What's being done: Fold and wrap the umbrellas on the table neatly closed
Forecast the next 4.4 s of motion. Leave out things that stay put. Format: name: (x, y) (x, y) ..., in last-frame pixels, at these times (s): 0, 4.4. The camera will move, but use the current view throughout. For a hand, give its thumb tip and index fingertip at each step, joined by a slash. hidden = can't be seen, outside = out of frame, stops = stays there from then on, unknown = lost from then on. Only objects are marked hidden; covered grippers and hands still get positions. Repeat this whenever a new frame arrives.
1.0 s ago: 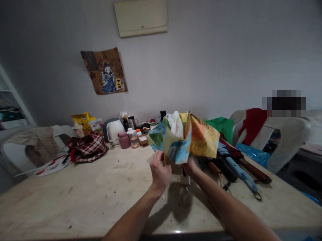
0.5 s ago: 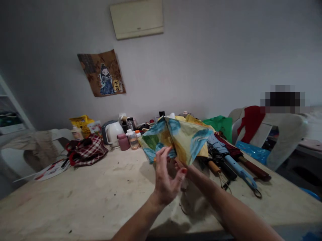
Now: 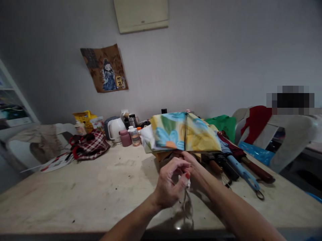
yellow, blue and green floral folding umbrella: (181, 139) (165, 149)
left hand: (191, 178)/(193, 170) (160, 153)/(159, 148)
right hand: (175, 151)/(182, 156) (167, 168)/(166, 163)

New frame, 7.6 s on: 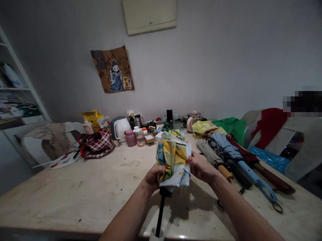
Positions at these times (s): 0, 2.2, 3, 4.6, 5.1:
yellow, blue and green floral folding umbrella: (172, 166) (172, 141) (167, 143) (160, 150) (161, 150)
left hand: (170, 173)/(175, 168) (181, 154)/(173, 139) (169, 159)/(169, 150) (158, 150)/(163, 148) unknown
right hand: (188, 156)/(177, 148) (178, 120)/(176, 115) (175, 134)/(173, 124) (181, 149)/(171, 143) (167, 173)/(170, 171)

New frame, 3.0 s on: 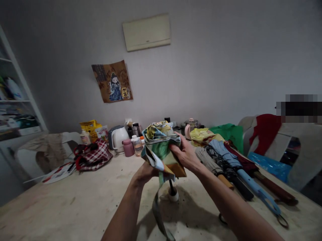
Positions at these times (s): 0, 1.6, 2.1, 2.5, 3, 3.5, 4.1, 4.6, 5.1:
yellow, blue and green floral folding umbrella: (163, 154) (157, 161) (157, 161) (159, 160) (161, 162) (163, 161) (158, 167) (160, 163) (158, 163)
left hand: (165, 171)/(166, 161) (154, 161)/(160, 159) unknown
right hand: (170, 145)/(169, 134) (176, 160)/(167, 153) (163, 187)/(168, 184) (171, 182)/(168, 174) (168, 188)/(170, 182) (167, 180)/(161, 172) (172, 185)/(165, 181) (171, 182)/(170, 175) (167, 167)/(165, 142)

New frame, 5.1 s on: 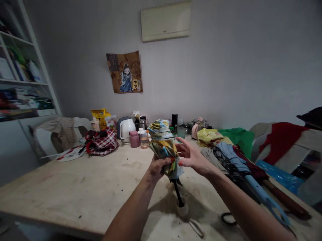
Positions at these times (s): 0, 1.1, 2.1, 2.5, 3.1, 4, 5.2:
yellow, blue and green floral folding umbrella: (167, 157) (192, 175) (183, 163) (180, 164) (178, 166) (169, 164) (175, 163)
left hand: (173, 160)/(172, 151) (197, 206)/(199, 185) (193, 173)/(191, 163) (188, 171)/(185, 160) (183, 168)/(183, 165) (163, 155)/(175, 157) (184, 168)/(182, 161)
right hand: (178, 162)/(175, 138) (183, 189)/(189, 170) (178, 149)/(183, 133) (180, 146)/(182, 133) (179, 144)/(180, 138) (177, 155)/(183, 158) (185, 155)/(190, 160)

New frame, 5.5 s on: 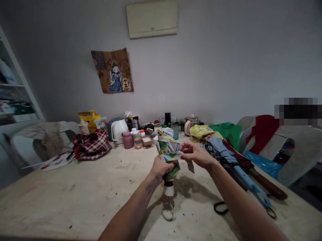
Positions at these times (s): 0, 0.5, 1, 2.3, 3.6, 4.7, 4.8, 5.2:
yellow, blue and green floral folding umbrella: (169, 161) (168, 159) (171, 164) (173, 164) (166, 163) (185, 154) (188, 155) (187, 161)
left hand: (177, 166)/(176, 158) (174, 165)/(175, 158) (172, 169)/(181, 166) (172, 163)/(179, 163) (165, 166)/(172, 164) (175, 161)/(176, 163) (175, 163)/(175, 163) (180, 170)/(179, 166)
right hand: (179, 157)/(181, 153) (178, 152)/(184, 155) (174, 156)/(181, 157) (174, 152)/(179, 155) (172, 156)/(179, 159) (183, 145)/(184, 142) (186, 146)/(189, 143) (197, 147)/(200, 143)

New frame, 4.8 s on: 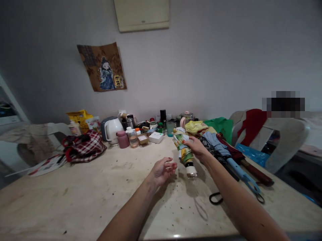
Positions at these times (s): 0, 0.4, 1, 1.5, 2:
left hand: (171, 159)/(172, 159) (177, 165)/(176, 162) (177, 170)/(177, 162) (154, 164)/(155, 153) (128, 164)/(129, 153)
right hand: (182, 141)/(184, 138) (192, 143)/(196, 138) (174, 162)/(172, 162) (204, 161)/(201, 157) (229, 156)/(225, 152)

